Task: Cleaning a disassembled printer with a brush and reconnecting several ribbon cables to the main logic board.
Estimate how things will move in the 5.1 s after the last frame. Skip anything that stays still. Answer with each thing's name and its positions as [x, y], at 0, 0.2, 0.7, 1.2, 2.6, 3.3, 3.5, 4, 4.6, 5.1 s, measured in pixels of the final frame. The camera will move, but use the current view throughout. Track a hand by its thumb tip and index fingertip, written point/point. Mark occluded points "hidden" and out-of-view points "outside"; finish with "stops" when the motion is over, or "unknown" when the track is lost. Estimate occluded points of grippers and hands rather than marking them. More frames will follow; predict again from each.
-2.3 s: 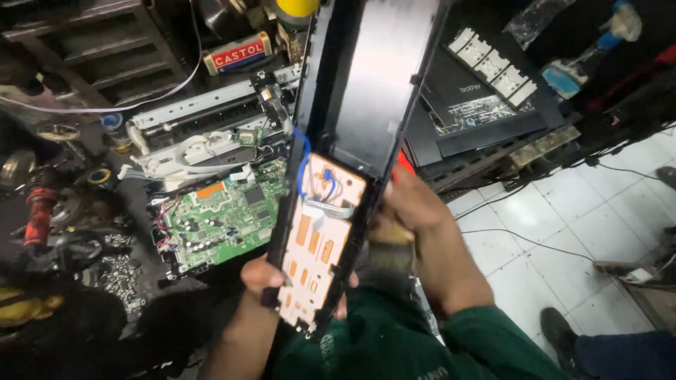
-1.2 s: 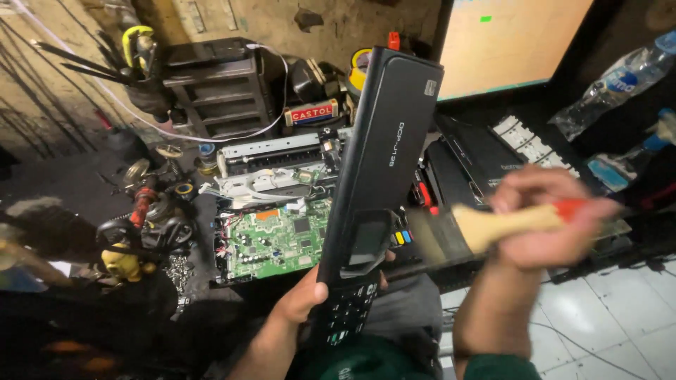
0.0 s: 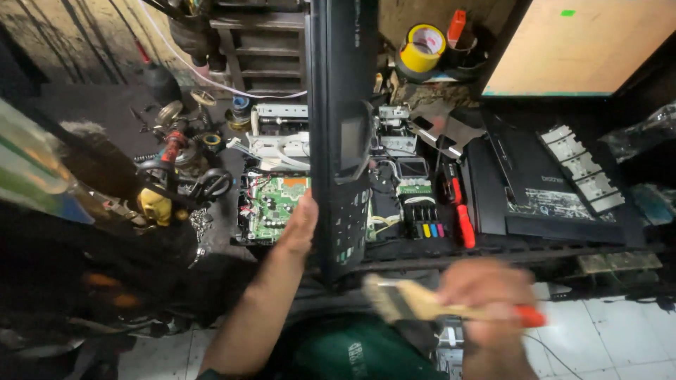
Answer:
black printer control panel: [343, 137] [363, 142] [442, 160] [577, 174] [536, 163] stops
wooden paintbrush with red tip: [438, 305] [498, 292] [452, 283] [603, 240] [523, 194] [495, 184] stops
open printer chassis with green logic board: [301, 185] [301, 185] [301, 185] [301, 185] [301, 185] [301, 185] [301, 185] [301, 185] [301, 185] [335, 175]
left hand: [305, 205]/[360, 159] [303, 225]/[372, 161] [462, 290]/[423, 184] [418, 308]/[433, 317] [308, 309]/[314, 302] [278, 332]/[292, 311] [264, 368]/[264, 331] [257, 344]/[262, 317] [270, 299]/[247, 266] [260, 256]/[230, 225]
right hand: [472, 323]/[459, 305] [568, 271]/[525, 272] [415, 295]/[445, 212] [567, 237]/[615, 216] [575, 172]/[545, 173] [490, 208]/[491, 196] [487, 209]/[490, 194] [487, 213]/[488, 204] [449, 235]/[455, 200] [432, 252]/[445, 216]

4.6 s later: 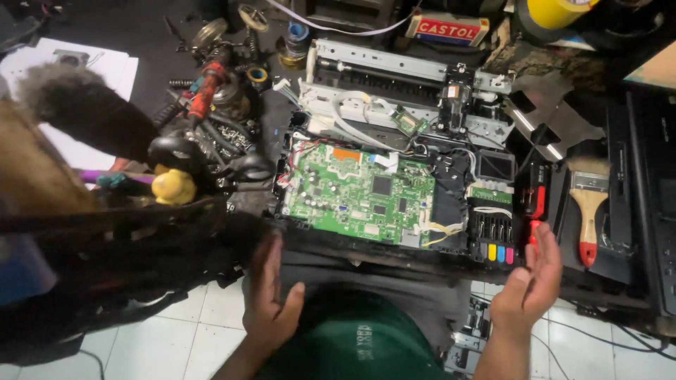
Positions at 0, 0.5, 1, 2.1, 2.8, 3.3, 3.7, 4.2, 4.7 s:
open printer chassis with green logic board: [399, 156] [399, 159] [401, 155] [391, 154] [392, 156] [389, 156] [388, 155] [383, 157] [382, 156]
white cable with connector: [436, 227] [436, 227] [436, 227] [438, 233] [452, 227] [450, 234] [453, 222] [443, 225] [444, 227]
left hand: [297, 282]/[278, 242] [293, 228]/[267, 190] [274, 212]/[271, 185] [304, 205]/[272, 179] [306, 211]/[273, 181] [306, 212]/[273, 180] [300, 207]/[272, 180] [298, 204]/[273, 173] [300, 201]/[272, 170]
right hand: [523, 270]/[547, 231] [487, 271]/[519, 236] [502, 272]/[512, 236] [434, 236]/[443, 224] [480, 226]/[484, 198] [448, 239]/[456, 222] [446, 221]/[449, 210] [438, 223]/[434, 214] [441, 223]/[432, 211]

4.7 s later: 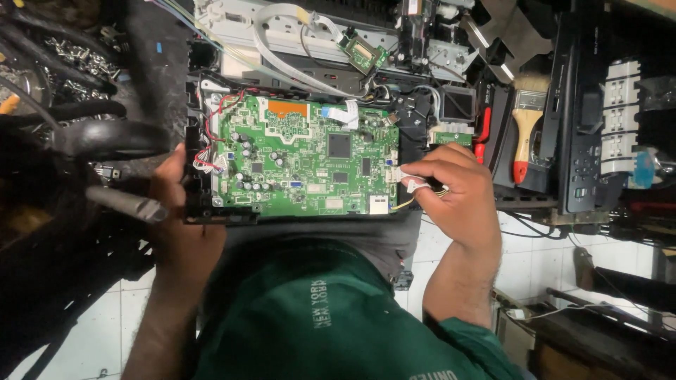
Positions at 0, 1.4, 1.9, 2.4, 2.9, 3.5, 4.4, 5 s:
yellow wires with white connectors: [407, 202] [406, 204] [407, 203] [404, 203] [404, 203] [402, 203] [412, 202] [422, 171]
left hand: [235, 178]/[180, 143] [209, 180]/[177, 146] [222, 189]/[187, 153] [213, 179]/[188, 150] [218, 182]/[187, 155] [221, 166]/[195, 158] [214, 178]/[184, 146] [226, 175]/[181, 143]
right hand: [410, 180]/[402, 170] [409, 182]/[399, 168] [408, 181]/[399, 168] [406, 181]/[398, 167] [405, 182]/[397, 171] [400, 180]/[392, 171] [406, 200]/[405, 195] [424, 172]/[422, 169]

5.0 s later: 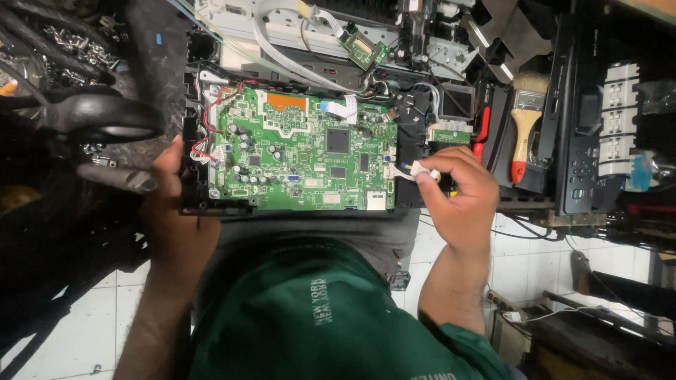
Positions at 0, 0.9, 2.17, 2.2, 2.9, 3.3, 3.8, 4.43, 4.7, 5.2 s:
yellow wires with white connectors: [419, 170] [419, 177] [403, 177] [403, 177] [401, 179] [410, 180] [428, 174] [404, 182] [413, 166] [403, 185]
left hand: [223, 169]/[178, 136] [221, 173]/[178, 138] [210, 172]/[180, 144] [210, 173]/[179, 145] [205, 170]/[180, 138] [204, 169]/[187, 150] [213, 174]/[178, 139] [213, 175]/[182, 142] stops
right hand: [421, 170]/[420, 168] [413, 178]/[415, 170] [391, 172]/[386, 171] [391, 172]/[386, 171] [391, 177]/[385, 177] [401, 187]/[407, 164] [432, 174]/[431, 168] [409, 180]/[415, 189] [419, 175]/[418, 162] [412, 182]/[406, 180]

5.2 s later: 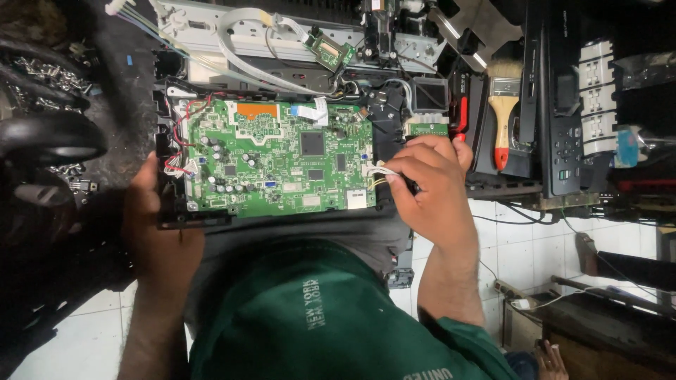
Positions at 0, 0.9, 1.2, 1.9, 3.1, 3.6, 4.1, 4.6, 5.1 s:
yellow wires with white connectors: [381, 179] [390, 173] [387, 159] [388, 157] [389, 148] [400, 143] [390, 145] [396, 150] [400, 144]
right hand: [390, 176]/[385, 174] [381, 175]/[390, 175] [390, 172]/[391, 168] [388, 164]/[394, 167] [391, 149]/[390, 146] [394, 144]/[395, 129] [387, 153]/[388, 135] [395, 156]/[390, 143] [402, 141]/[400, 133]

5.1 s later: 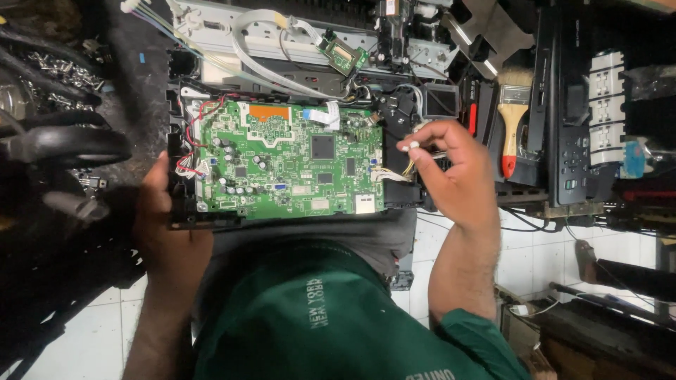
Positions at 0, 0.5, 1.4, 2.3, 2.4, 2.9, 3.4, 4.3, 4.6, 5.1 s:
yellow wires with white connectors: [410, 151] [417, 147] [392, 161] [384, 160] [383, 160] [382, 160] [382, 160] [389, 165] [389, 168] [384, 158]
left hand: [213, 185]/[161, 153] [208, 182]/[161, 152] [207, 185]/[166, 153] [199, 177]/[160, 150] [209, 180]/[162, 151] [192, 182]/[164, 150] [196, 186]/[166, 154] stops
right hand: [413, 148]/[410, 140] [434, 139]/[427, 135] [397, 162]/[392, 158] [388, 161]/[384, 160] [388, 160]/[383, 159] [384, 161]/[383, 162] [380, 161]/[379, 161] [380, 171]/[374, 164] [375, 174]/[373, 170] [379, 159]/[378, 160]

